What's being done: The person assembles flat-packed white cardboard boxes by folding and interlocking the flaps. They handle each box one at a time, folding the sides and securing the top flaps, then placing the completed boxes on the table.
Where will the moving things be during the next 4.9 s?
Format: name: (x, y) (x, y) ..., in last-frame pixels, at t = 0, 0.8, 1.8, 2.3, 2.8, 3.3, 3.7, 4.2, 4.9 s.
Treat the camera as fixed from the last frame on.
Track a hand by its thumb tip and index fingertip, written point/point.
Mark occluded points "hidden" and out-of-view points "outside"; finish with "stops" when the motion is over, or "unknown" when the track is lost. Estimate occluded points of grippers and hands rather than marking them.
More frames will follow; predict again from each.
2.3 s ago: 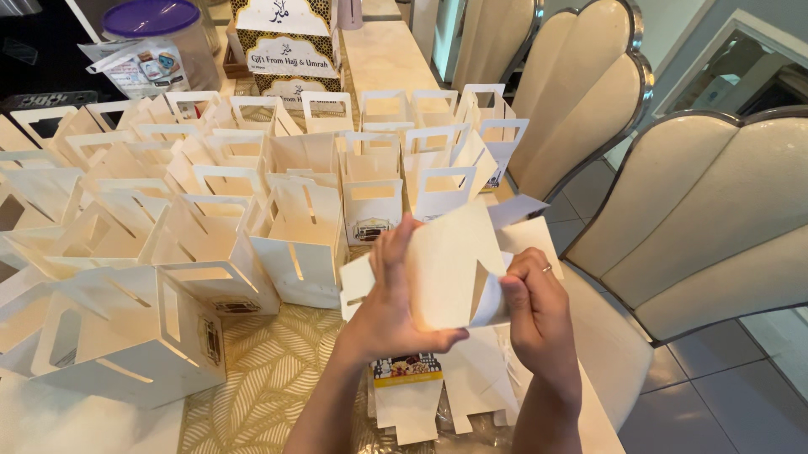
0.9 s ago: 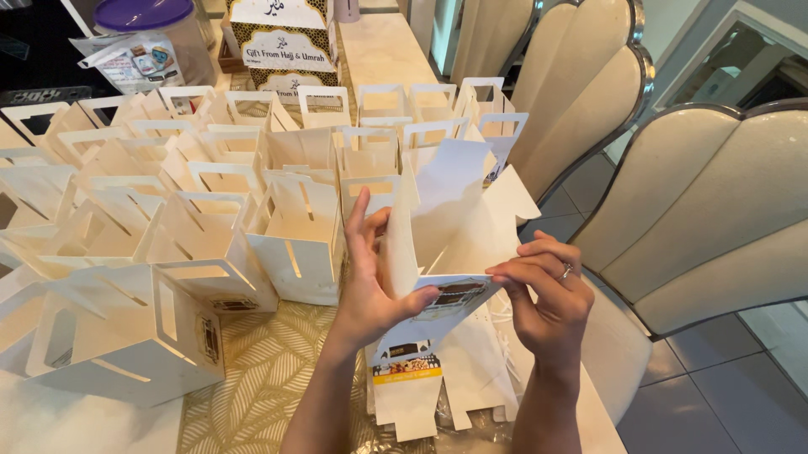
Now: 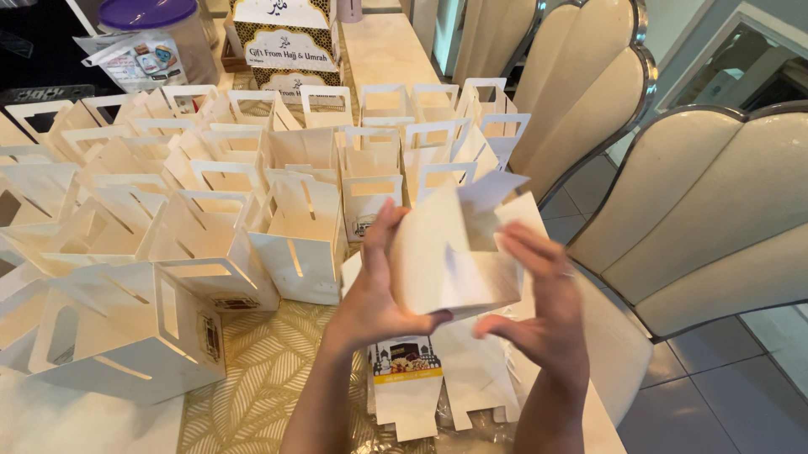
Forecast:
white cardboard gift box: (454, 259) (481, 290) (471, 259) (474, 258) (479, 259) (480, 252) (483, 251) (479, 247) (467, 259)
left hand: (449, 323)/(386, 202) (457, 304)/(437, 219) (470, 307)/(442, 233) (473, 309)/(452, 239) (475, 312)/(450, 241) (461, 313)/(436, 241) (458, 313)/(440, 245) (456, 322)/(439, 243) (452, 334)/(475, 280)
right hand: (474, 333)/(508, 248) (559, 260)/(567, 261) (480, 264)/(490, 255) (476, 273)/(486, 275) (477, 286)/(495, 277) (507, 275)/(522, 272) (514, 273)/(528, 274) (521, 274)/(528, 270) (531, 284)/(539, 279)

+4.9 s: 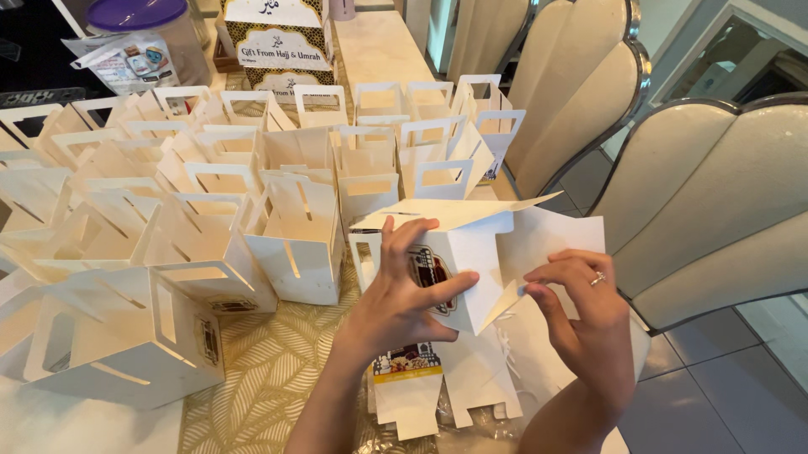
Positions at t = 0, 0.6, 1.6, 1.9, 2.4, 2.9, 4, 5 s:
white cardboard gift box: (465, 259) (462, 257) (449, 267) (433, 300) (433, 325) (445, 330) (459, 288) (460, 281)
left hand: (451, 335)/(473, 280) (456, 348)/(478, 289) (409, 293)/(410, 204) (387, 270)/(422, 228) (372, 282)/(424, 241) (372, 299)/(430, 255) (449, 365)/(463, 286) (450, 348)/(442, 268)
right hand: (529, 282)/(537, 277) (512, 284)/(512, 266) (492, 270)/(508, 215) (477, 286)/(473, 275) (489, 291)/(498, 294) (512, 311)/(514, 294) (503, 302)/(499, 288) (515, 309)/(512, 286)

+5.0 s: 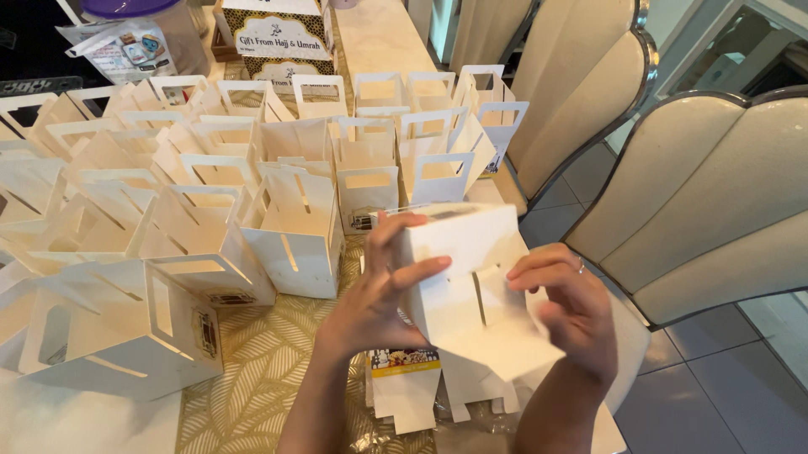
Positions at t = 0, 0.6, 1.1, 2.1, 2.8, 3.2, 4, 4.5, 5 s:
white cardboard gift box: (461, 277) (457, 249) (456, 264) (455, 257) (455, 266) (465, 282) (474, 291) (465, 293) (470, 275)
left hand: (449, 345)/(443, 265) (459, 314)/(428, 225) (462, 302)/(420, 214) (446, 300)/(417, 224) (442, 308)/(432, 236) (457, 355)/(475, 269) (456, 364)/(479, 278) (459, 366)/(481, 281) (440, 343)/(446, 244)
right hand: (517, 307)/(514, 283) (488, 263)/(503, 260) (459, 280)/(463, 275) (473, 273)/(493, 269) (506, 271)/(519, 270) (500, 264)/(506, 259) (505, 267)/(512, 265) (500, 277)/(508, 275) (555, 262)/(553, 264)

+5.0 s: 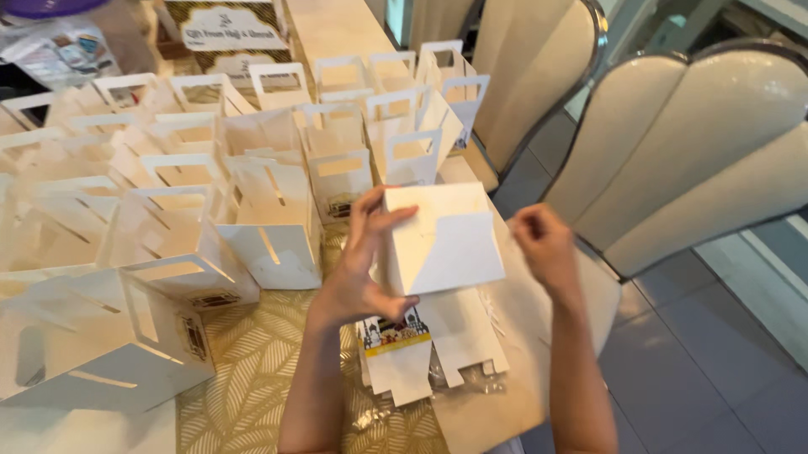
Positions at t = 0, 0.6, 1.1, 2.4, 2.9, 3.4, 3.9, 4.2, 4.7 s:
white cardboard gift box: (439, 240) (445, 222) (442, 210) (436, 208) (437, 204) (444, 236) (431, 308) (373, 318) (252, 317)
left hand: (418, 308)/(413, 212) (431, 297)/(424, 220) (430, 291)/(426, 232) (432, 302)/(433, 250) (437, 302)/(436, 246) (435, 292)/(417, 212) (371, 242)/(394, 215) (296, 260)/(350, 252) (205, 364)/(282, 339)
right hand: (520, 223)/(519, 225) (527, 243)/(513, 226) (494, 247)/(493, 254) (481, 250)/(491, 237) (473, 239)/(515, 223) (466, 273)/(476, 265) (521, 252)/(510, 229) (404, 327)/(400, 249) (299, 363)/(274, 278)

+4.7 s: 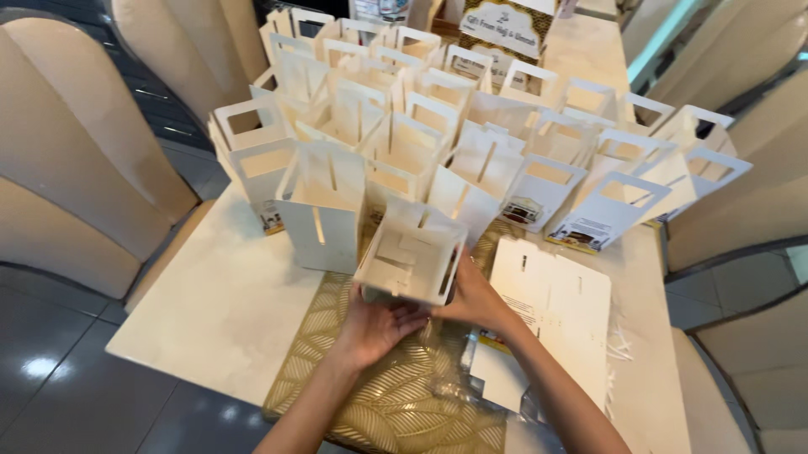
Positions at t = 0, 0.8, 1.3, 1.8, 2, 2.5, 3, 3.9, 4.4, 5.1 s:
white cardboard gift box: (412, 255) (374, 230) stops
white cardboard gift box: (543, 322) (537, 323) (565, 321) (650, 269) (665, 242) (670, 227) (679, 231) (703, 186) (663, 213) (699, 193)
left hand: (359, 271)/(414, 287) (482, 310)/(476, 286) (500, 293)/(500, 272) (549, 273)/(559, 260) (585, 267)/(592, 249) (580, 233)/(589, 252) (619, 239)/(617, 209) (608, 241)/(632, 209) (605, 229)/(619, 216) (562, 204)/(574, 174)
right hand: (428, 311)/(446, 233) (558, 314)/(585, 302) (577, 316)/(589, 309) (651, 294)/(646, 283) (650, 280)/(634, 261) (692, 278)/(672, 264) (719, 274)/(660, 246) (659, 220)/(743, 191) (616, 247)/(645, 232) (614, 263)/(620, 249)

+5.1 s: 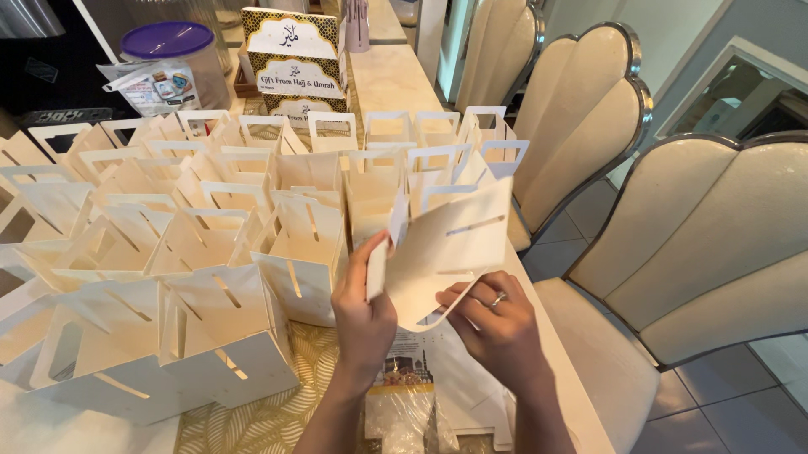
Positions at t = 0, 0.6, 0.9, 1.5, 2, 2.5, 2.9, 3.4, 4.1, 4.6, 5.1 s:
white cardboard gift box: (436, 259) (461, 309) (381, 281) (422, 263) (529, 305) (567, 288) (521, 280) (484, 294) (439, 295) (432, 302) (435, 308)
left hand: (379, 268)/(380, 234) (377, 305)/(387, 281) (328, 271)/(328, 247) (335, 254)/(352, 238) (360, 272)/(277, 249) (365, 308)/(338, 283) (471, 369)/(464, 277) (464, 349)/(418, 271) (415, 342)/(389, 220) (384, 324)/(396, 214) (385, 330)/(395, 218)
right hand: (446, 308)/(442, 295) (512, 265)/(532, 213) (461, 296)/(455, 266) (631, 378)/(544, 255) (652, 337)/(672, 297) (677, 333)/(699, 302) (571, 262)/(573, 240) (538, 284)/(523, 234) (494, 330)/(476, 260) (480, 331)/(470, 265) (474, 324)/(449, 285)

